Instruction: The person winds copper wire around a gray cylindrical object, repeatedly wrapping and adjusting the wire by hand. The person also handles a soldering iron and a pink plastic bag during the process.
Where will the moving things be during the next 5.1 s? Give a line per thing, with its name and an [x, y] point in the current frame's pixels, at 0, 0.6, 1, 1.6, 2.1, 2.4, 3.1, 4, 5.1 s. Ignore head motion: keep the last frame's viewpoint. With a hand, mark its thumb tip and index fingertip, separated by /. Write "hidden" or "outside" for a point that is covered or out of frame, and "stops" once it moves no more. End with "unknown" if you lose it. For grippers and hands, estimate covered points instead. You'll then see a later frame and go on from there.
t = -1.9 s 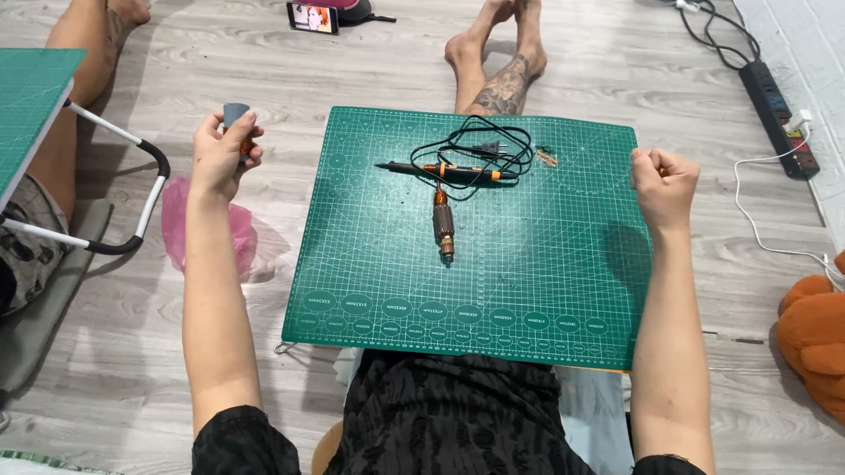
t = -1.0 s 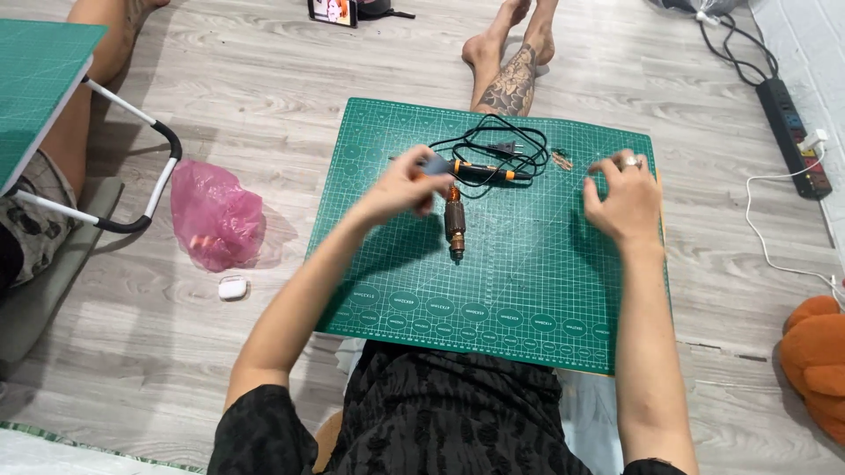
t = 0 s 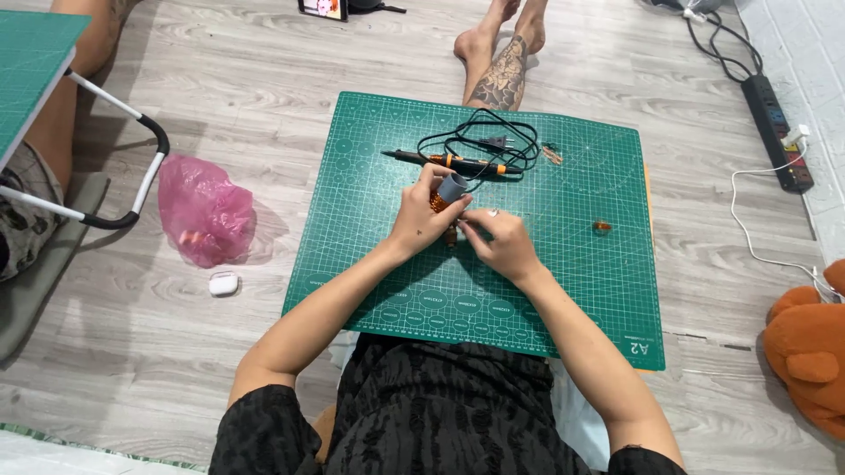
gray tube wound with copper wire: [446, 194] [447, 191] [471, 225] [484, 230] [475, 195] [470, 186] [485, 227] [486, 218] [481, 194]
left hand: [471, 196]/[454, 175] [466, 194]/[459, 174] [485, 238]/[493, 213] [490, 243]/[493, 219] [474, 207]/[470, 184] [470, 196]/[462, 170] [482, 232]/[483, 204] [477, 214]/[479, 194] [475, 202]/[467, 178]
right hand: [462, 224]/[460, 219] [470, 217]/[457, 222] [480, 217]/[484, 228] [501, 198]/[501, 201] [494, 202]/[488, 200] [481, 211]/[470, 211] [499, 196]/[495, 199] [492, 202]/[481, 208] [489, 211]/[482, 232]

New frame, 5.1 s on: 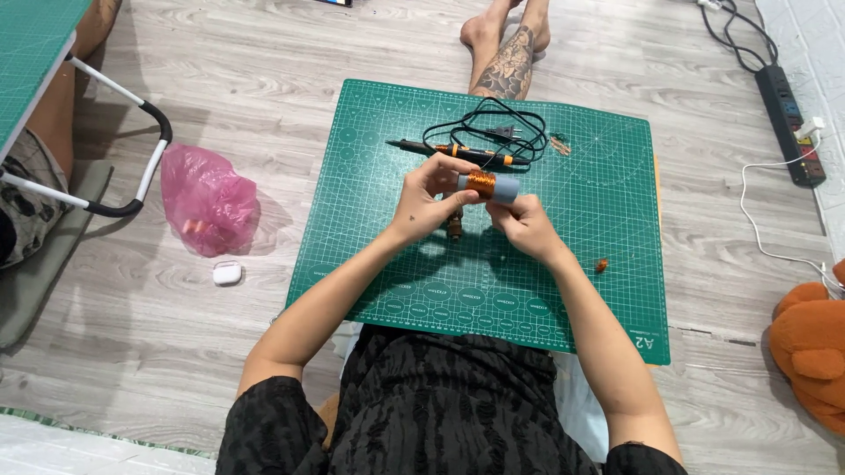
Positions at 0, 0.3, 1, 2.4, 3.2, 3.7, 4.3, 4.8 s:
gray tube wound with copper wire: [487, 186] [491, 215] [478, 172] [477, 183] [491, 206] [482, 207] [473, 173] [474, 175]
left hand: [482, 195]/[474, 169] [487, 217]/[489, 194] [474, 183]/[461, 165] [476, 194]/[471, 176] [480, 202]/[482, 184] [480, 217]/[479, 201] [471, 183]/[476, 155] [469, 180]/[475, 156]
right hand: [495, 203]/[487, 225] [500, 198]/[495, 200] [496, 198]/[477, 192] [492, 199]/[486, 200] [505, 196]/[494, 201] [496, 196]/[492, 198] [493, 199]/[478, 196] [494, 200]/[475, 198]

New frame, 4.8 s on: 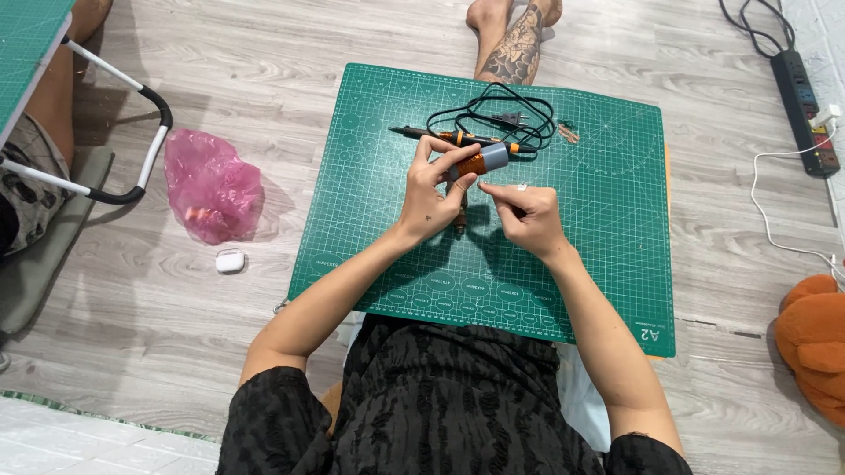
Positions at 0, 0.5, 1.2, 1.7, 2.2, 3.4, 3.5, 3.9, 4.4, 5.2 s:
gray tube wound with copper wire: [478, 162] [497, 186] [484, 189] [485, 168] [496, 186] [471, 171] [470, 171] [471, 170] [476, 187] [470, 177]
left hand: [473, 168]/[479, 142] [484, 182]/[488, 146] [486, 197]/[494, 179] [482, 179]/[484, 159] [477, 180]/[489, 157] [474, 168]/[474, 163] [474, 167]/[480, 158] [475, 165]/[485, 157] [472, 170]/[491, 171] [488, 184]/[477, 164]
right hand: [498, 189]/[479, 187] [502, 185]/[497, 197] [502, 183]/[504, 184] [495, 189]/[488, 193] [502, 189]/[504, 210] [481, 201]/[473, 209] [479, 202]/[472, 209] [479, 206]/[470, 212] [487, 197]/[477, 200] [490, 191]/[481, 195]

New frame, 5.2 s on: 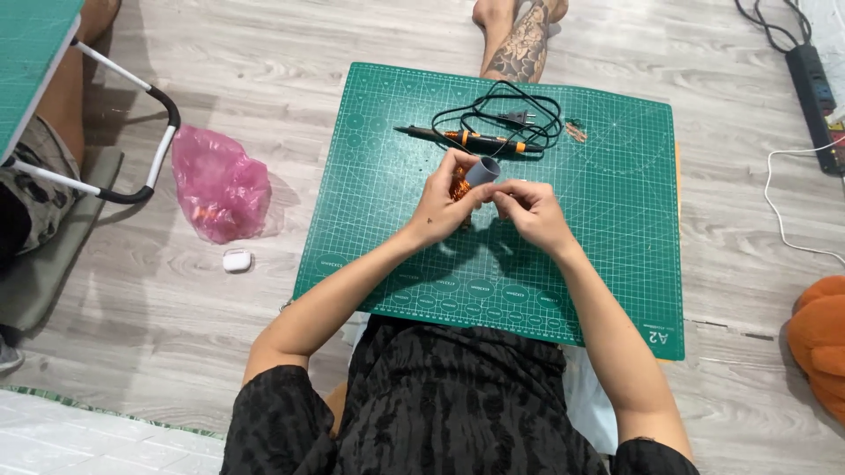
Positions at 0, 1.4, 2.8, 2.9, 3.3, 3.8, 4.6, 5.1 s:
gray tube wound with copper wire: [474, 179] [465, 176] [480, 187] [481, 187] [491, 188] [492, 186] [486, 176] [489, 183]
left hand: [492, 187]/[480, 166] [462, 160]/[479, 165] [488, 195]/[500, 168] [489, 198]/[500, 169] [489, 194]/[492, 175] [494, 193]/[496, 168] [493, 189]/[496, 154] [484, 184]/[502, 166]
right hand: [494, 193]/[485, 197] [491, 202]/[479, 204] [492, 201]/[497, 175] stops

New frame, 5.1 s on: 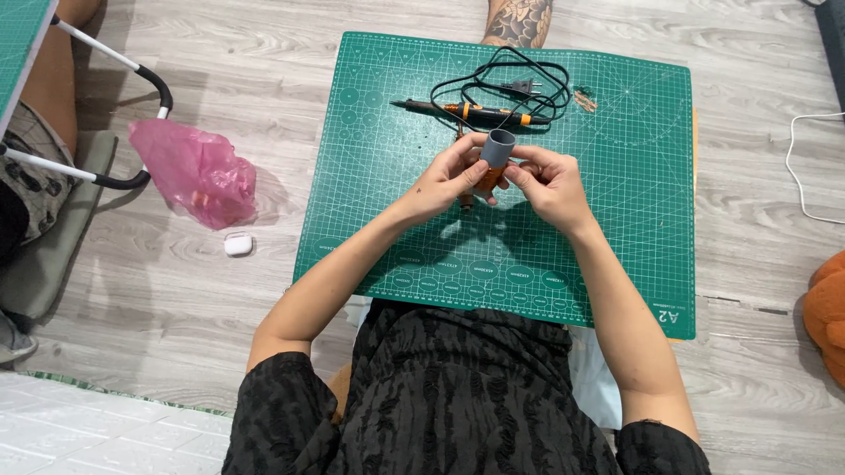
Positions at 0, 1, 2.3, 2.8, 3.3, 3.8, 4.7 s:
left hand: [487, 161]/[506, 139] [497, 173]/[503, 133] [504, 178]/[501, 125] [489, 163]/[500, 117] [499, 169]/[495, 109] [489, 159]/[487, 116] [497, 166]/[501, 124]
right hand: [505, 165]/[497, 145] [505, 172]/[490, 151] [503, 170]/[497, 139] [509, 167]/[500, 143] [502, 169]/[496, 147] [504, 164]/[497, 164] [509, 162]/[506, 159]

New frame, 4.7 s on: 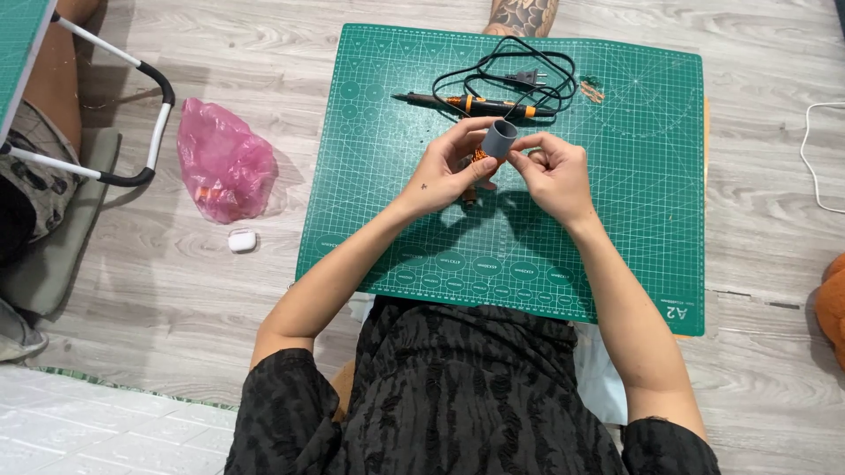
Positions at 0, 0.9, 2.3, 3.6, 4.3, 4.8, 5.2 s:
gray tube wound with copper wire: [492, 146] [500, 150] [489, 142] [473, 142] [461, 141] [435, 121] [441, 125]
left hand: [499, 159]/[504, 116] [497, 161]/[494, 113] [493, 153]/[497, 121] [483, 152]/[489, 123] [492, 157]/[486, 142] [471, 130]/[459, 117] [475, 138]/[467, 123]
right hand: [512, 154]/[509, 152] [505, 165]/[500, 138] [501, 163]/[497, 132] [503, 162]/[499, 163] [505, 159]/[499, 163] [521, 151]/[531, 125] [511, 164]/[527, 135]

